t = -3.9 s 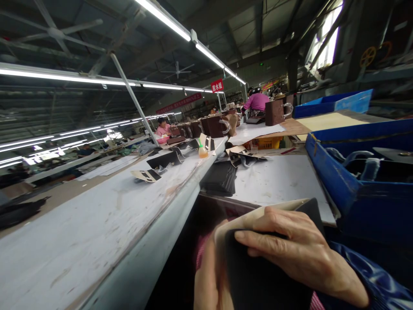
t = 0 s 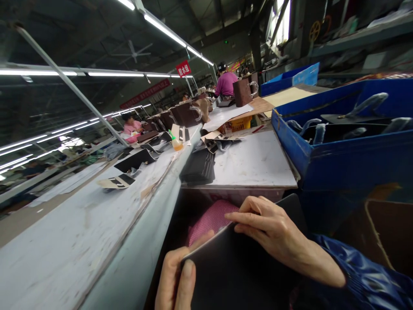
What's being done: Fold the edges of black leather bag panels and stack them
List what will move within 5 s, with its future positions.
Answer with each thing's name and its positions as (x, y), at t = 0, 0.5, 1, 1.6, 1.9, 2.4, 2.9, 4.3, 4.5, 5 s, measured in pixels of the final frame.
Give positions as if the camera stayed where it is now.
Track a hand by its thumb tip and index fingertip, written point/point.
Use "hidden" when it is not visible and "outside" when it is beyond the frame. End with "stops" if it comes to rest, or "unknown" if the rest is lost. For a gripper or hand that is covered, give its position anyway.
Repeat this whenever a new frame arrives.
black lining sheet: (236, 271) (234, 273) (236, 272) (235, 264) (238, 258) (234, 249) (226, 247) (241, 243) (240, 243) (230, 232)
black and beige bag panel with handle: (223, 237) (221, 238) (219, 237) (232, 215) (230, 213) (221, 224) (212, 226) (225, 222) (224, 222) (226, 209)
right hand: (238, 220)/(227, 218) (234, 222)/(228, 226) (230, 219)/(223, 229) (259, 224)/(256, 222) (254, 211)/(256, 210) (253, 197)/(255, 196) (249, 189)/(257, 189) (247, 182)/(257, 189) (246, 182)/(256, 188) (252, 186)/(267, 195)

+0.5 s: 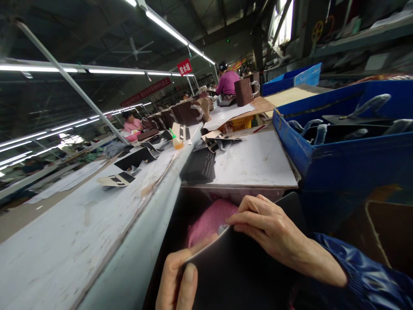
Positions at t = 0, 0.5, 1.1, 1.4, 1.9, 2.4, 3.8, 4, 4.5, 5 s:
black lining sheet: (236, 271) (238, 271) (236, 263) (239, 256) (236, 247) (228, 245) (243, 241) (243, 242) (233, 230) (249, 223)
black and beige bag panel with handle: (223, 237) (221, 236) (233, 214) (231, 212) (223, 222) (215, 224) (227, 220) (227, 220) (229, 208) (236, 210)
right hand: (236, 221)/(229, 224) (232, 218)/(225, 228) (261, 224)/(258, 221) (256, 210)/(257, 209) (255, 196)/(257, 195) (252, 188)/(260, 188) (250, 181)/(260, 188) (249, 180)/(259, 187) (255, 185)/(271, 194) (256, 177)/(266, 186)

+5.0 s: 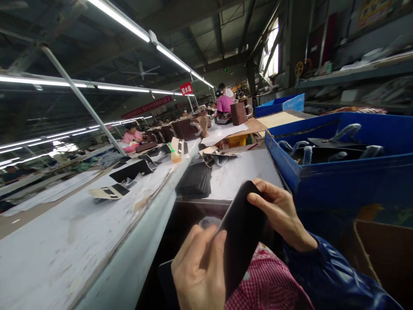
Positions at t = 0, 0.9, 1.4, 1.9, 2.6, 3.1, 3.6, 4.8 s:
black lining sheet: (240, 237) (250, 247) (252, 250) (250, 252) (257, 259) (222, 267) hidden hidden
black and beige bag panel with handle: (229, 224) (234, 221) (237, 220) (234, 221) (239, 232) (226, 247) (195, 256) (235, 231)
right hand: (247, 194)/(256, 202) (244, 199)/(254, 208) (249, 203)/(258, 216) (249, 202)/(260, 217) (240, 217)/(250, 222) (221, 210)/(206, 204) (222, 213)/(227, 216) (231, 222)/(233, 207)

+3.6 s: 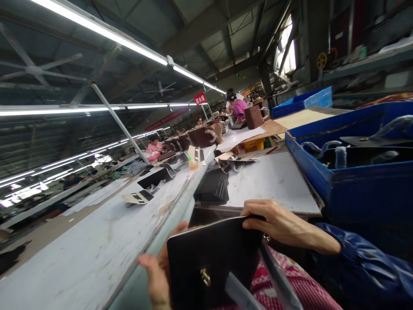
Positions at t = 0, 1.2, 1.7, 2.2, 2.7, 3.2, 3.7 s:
black and beige bag panel with handle: (216, 261) (256, 241) (290, 177) hidden hidden hidden hidden
black and beige bag panel with handle: (137, 198) (137, 198) (137, 198) (137, 198) (137, 198) (135, 196) (86, 244)
right hand: (241, 221)/(246, 224) (251, 231)/(252, 215) (309, 157)/(304, 163) (245, 164)/(245, 167) (190, 183)/(189, 183) (137, 203)/(139, 199) (106, 233)/(108, 231)

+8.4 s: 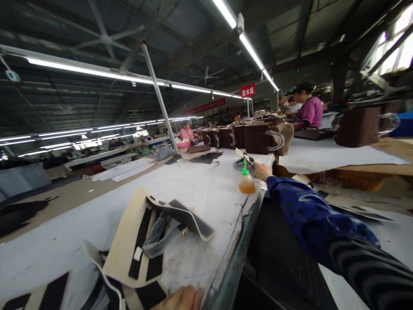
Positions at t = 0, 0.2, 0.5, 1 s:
black and beige bag panel with handle: (248, 160) (260, 142) (241, 126) (229, 208)
right hand: (252, 169)/(256, 167) (266, 148)/(269, 147) (262, 139)/(258, 135) (270, 253)/(269, 221)

